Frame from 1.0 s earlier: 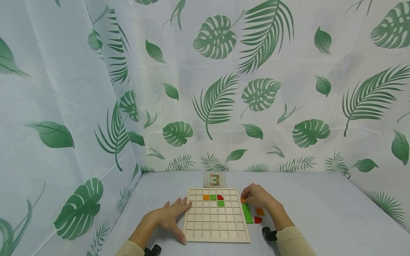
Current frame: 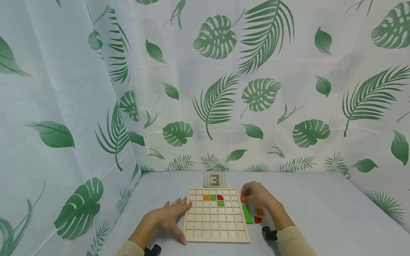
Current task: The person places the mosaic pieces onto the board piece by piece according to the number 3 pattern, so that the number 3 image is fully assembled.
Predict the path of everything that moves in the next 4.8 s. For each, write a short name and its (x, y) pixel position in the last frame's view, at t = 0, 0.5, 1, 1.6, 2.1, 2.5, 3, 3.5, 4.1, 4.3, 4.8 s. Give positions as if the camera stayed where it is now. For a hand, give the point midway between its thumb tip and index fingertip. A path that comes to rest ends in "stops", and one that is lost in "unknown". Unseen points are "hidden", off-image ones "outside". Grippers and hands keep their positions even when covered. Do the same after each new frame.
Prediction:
orange square tile: (243, 199) (238, 192) (231, 193) (225, 196) (220, 202) (221, 207) (221, 209) stops
right hand: (251, 198) (244, 191) (235, 190) (228, 195) (226, 200) (226, 205) (226, 207) (227, 208) stops

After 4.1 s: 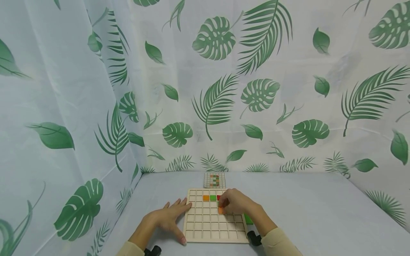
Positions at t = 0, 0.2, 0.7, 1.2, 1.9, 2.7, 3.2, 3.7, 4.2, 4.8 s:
green square tile: (245, 208) (245, 208) (245, 208) (245, 208) (245, 208) (245, 208) (245, 208) (245, 207) (242, 203) (235, 196)
right hand: (228, 210) (228, 211) (228, 211) (229, 204) (241, 201) (249, 204) (251, 207) (250, 206) (248, 200) (239, 194)

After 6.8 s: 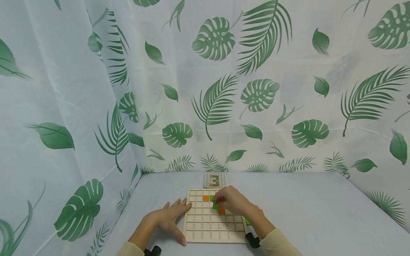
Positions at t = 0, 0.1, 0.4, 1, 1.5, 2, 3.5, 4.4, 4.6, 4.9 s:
right hand: (221, 204) (221, 204) (220, 205) (220, 207) (220, 207) (219, 208) (223, 204) (241, 199) (243, 198) (245, 200)

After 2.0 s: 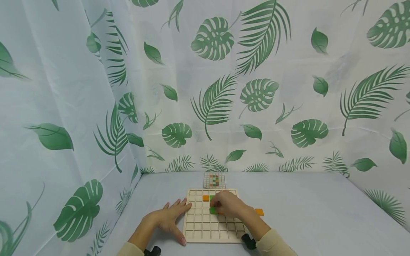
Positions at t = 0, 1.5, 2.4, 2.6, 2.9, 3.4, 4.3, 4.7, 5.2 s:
right hand: (219, 208) (222, 204) (241, 199) (243, 198) (245, 199) (246, 203) (252, 211) stops

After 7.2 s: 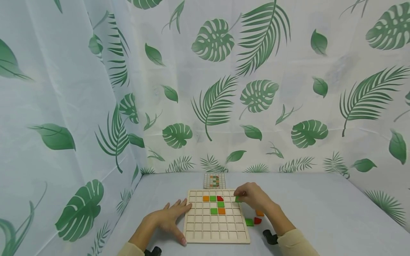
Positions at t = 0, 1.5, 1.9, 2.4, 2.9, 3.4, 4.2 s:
green square tile: (238, 199) (222, 210) (222, 213) (222, 217) stops
right hand: (243, 198) (227, 208) (228, 211) (227, 215) (228, 218) (229, 217) (243, 207)

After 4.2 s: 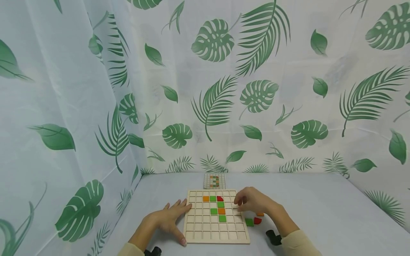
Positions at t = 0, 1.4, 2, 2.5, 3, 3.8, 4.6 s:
red quarter-circle tile: (258, 221) (256, 220) (255, 220) (255, 218) (250, 206) (241, 202) (230, 206)
right hand: (243, 207) (263, 219) (263, 219) (263, 218) (256, 207) (246, 202) (236, 204)

